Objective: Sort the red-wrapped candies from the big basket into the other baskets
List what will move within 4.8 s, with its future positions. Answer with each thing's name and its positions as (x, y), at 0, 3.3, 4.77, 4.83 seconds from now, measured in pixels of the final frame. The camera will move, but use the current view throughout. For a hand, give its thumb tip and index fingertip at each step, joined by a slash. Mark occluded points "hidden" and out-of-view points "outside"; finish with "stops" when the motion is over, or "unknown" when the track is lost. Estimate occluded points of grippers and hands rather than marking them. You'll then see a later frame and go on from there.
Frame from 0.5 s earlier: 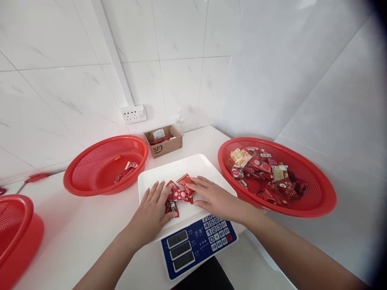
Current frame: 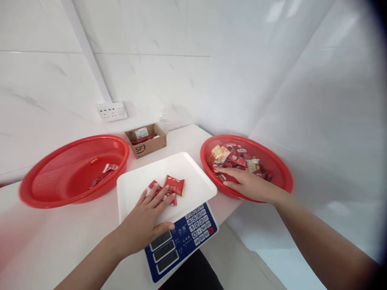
red packet with gold edges: (175, 185) (175, 185) (168, 184) (166, 184)
red packet with white dots: (169, 197) (166, 197) (161, 196) (162, 195)
red packet with black and white print: hidden (150, 207) (142, 201) (141, 199)
red packet with white label: hidden (220, 160) (165, 211) (164, 209)
right hand: (225, 181)/(215, 170) (225, 163)/(219, 155) (170, 208)/(162, 186) (168, 208)/(160, 187)

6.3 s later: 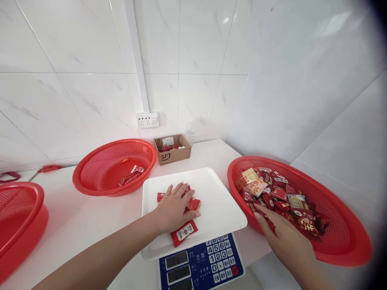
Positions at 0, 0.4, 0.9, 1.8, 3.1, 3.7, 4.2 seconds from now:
red packet with gold edges: (193, 205) (196, 211) (193, 210) (193, 212) (182, 217) (186, 221) (185, 222)
red packet with white label: (184, 232) (182, 242) (179, 222) hidden (164, 232) hidden hidden
left hand: (201, 212)/(194, 192) (205, 228)/(197, 199) (189, 210)/(182, 189) (196, 211)/(186, 188) (163, 226)/(171, 221) (182, 217)/(176, 194) (185, 224)/(183, 200)
right hand: (257, 214)/(253, 206) (258, 215)/(254, 207) (257, 215)/(252, 207) (258, 217)/(252, 209) (187, 220)/(178, 211) (192, 204)/(183, 198) (193, 197)/(186, 192)

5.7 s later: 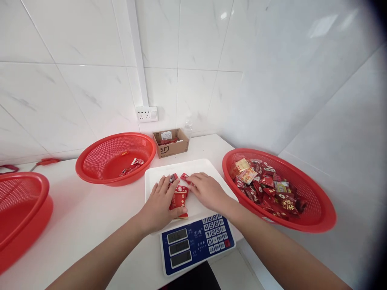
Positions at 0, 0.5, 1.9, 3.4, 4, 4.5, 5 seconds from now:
red packet with white dots: (181, 191) (184, 191) (188, 195) (181, 194) (180, 196) (179, 198) (181, 194)
red packet with black and white print: (173, 178) (174, 179) (180, 177) hidden (184, 181) (183, 182) (188, 183)
left hand: (186, 205)/(179, 180) (185, 207)/(182, 182) (184, 207)/(185, 189) (191, 200)/(182, 178) (190, 205)/(185, 183) (187, 208)/(184, 190) (190, 198)/(183, 176)
right hand: (188, 187)/(184, 182) (194, 187)/(185, 178) (198, 195)/(184, 187) (200, 197)/(187, 192) (195, 193)/(185, 186) (194, 194)/(187, 187) (192, 198)/(185, 184)

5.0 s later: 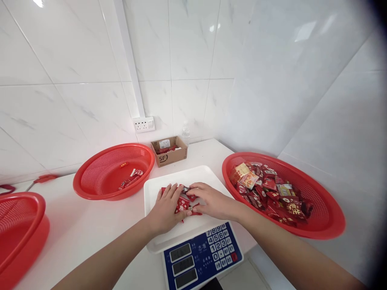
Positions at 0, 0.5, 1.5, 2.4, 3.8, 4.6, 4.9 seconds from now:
red packet with white label: (195, 209) hidden hidden hidden hidden (181, 189) (181, 189)
left hand: (191, 209)/(183, 186) (187, 219)/(182, 185) (193, 208)/(185, 183) (190, 206)/(186, 184) (192, 210)/(183, 186) (188, 213)/(181, 193) (185, 213)/(182, 194)

